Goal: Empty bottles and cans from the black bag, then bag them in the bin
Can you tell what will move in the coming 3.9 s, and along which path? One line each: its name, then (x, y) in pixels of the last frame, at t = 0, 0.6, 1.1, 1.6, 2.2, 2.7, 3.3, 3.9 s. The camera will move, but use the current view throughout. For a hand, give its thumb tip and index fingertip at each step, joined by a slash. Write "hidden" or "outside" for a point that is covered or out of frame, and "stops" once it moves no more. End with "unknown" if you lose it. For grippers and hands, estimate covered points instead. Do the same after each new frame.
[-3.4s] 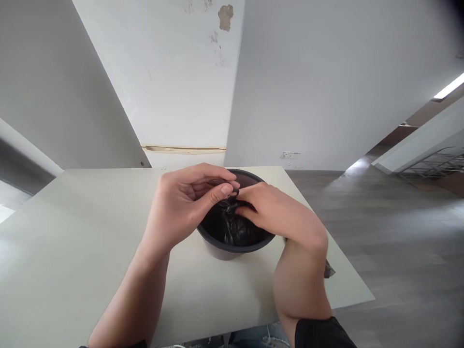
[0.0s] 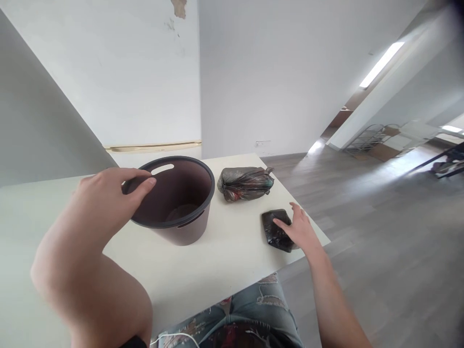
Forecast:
mauve plastic waste bin: (174, 201) (177, 194) (180, 184) (179, 185) (182, 184) (182, 185) (146, 178) (146, 178)
black bag of bottles and cans: (244, 184) (241, 184) (244, 184) (246, 189) (257, 212) (248, 210) stops
empty black bin liner: (278, 230) (274, 230) (277, 220) hidden hidden (254, 165) (156, 153) (151, 154)
left hand: (150, 179)/(148, 178) (147, 175)/(147, 174) (157, 166)/(156, 173) (159, 167)/(156, 171) (164, 168)/(162, 168) (158, 168)/(158, 161) (112, 132)/(127, 150) (71, 128)/(86, 171)
right hand: (276, 216)/(286, 204) (254, 183)/(259, 172) (280, 219)/(272, 212) (245, 174)/(234, 175) (274, 208)/(254, 208) (258, 157)/(257, 131) (199, 125)/(201, 140) unknown

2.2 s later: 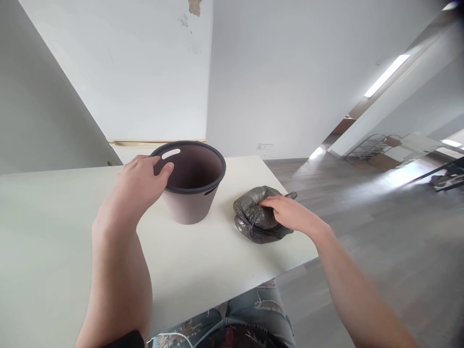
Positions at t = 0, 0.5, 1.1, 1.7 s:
mauve plastic waste bin: (188, 183) (188, 184) (158, 174) (158, 174)
empty black bin liner: hidden (274, 168) (178, 149) (166, 151)
left hand: (172, 166)/(168, 165) (166, 165)/(166, 157) (128, 125)/(140, 145) (87, 118)/(98, 164)
right hand: (278, 212)/(258, 211) (270, 160)/(271, 133) (215, 123)/(215, 138) unknown

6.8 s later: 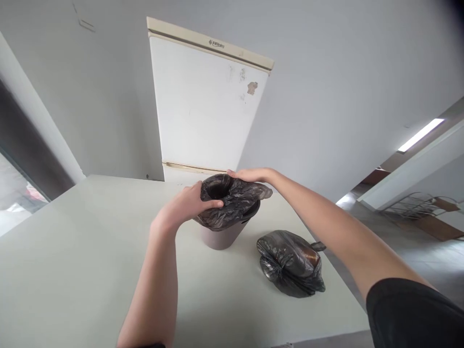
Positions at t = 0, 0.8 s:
left hand: (221, 201)/(214, 190) (205, 219)/(207, 213)
right hand: (225, 171)/(227, 185) (268, 222)/(262, 227)

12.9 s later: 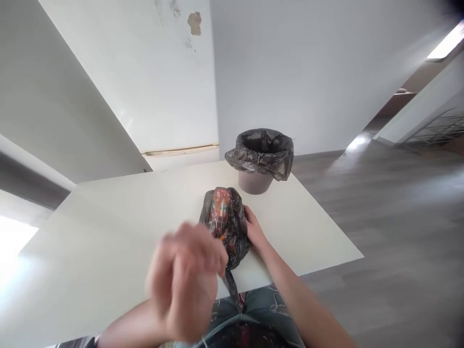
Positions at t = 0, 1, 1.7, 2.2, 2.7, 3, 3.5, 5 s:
black bag of bottles and cans: (225, 225) (206, 233) (211, 229) (213, 227) (207, 230) (208, 228) (214, 228) (194, 244)
right hand: (237, 213)/(237, 206) (224, 235)/(220, 216) (223, 247)/(222, 250) (243, 220)/(240, 224) (226, 239)/(219, 241) (248, 221)/(240, 218) (221, 247)/(219, 244) (248, 235)/(244, 240)

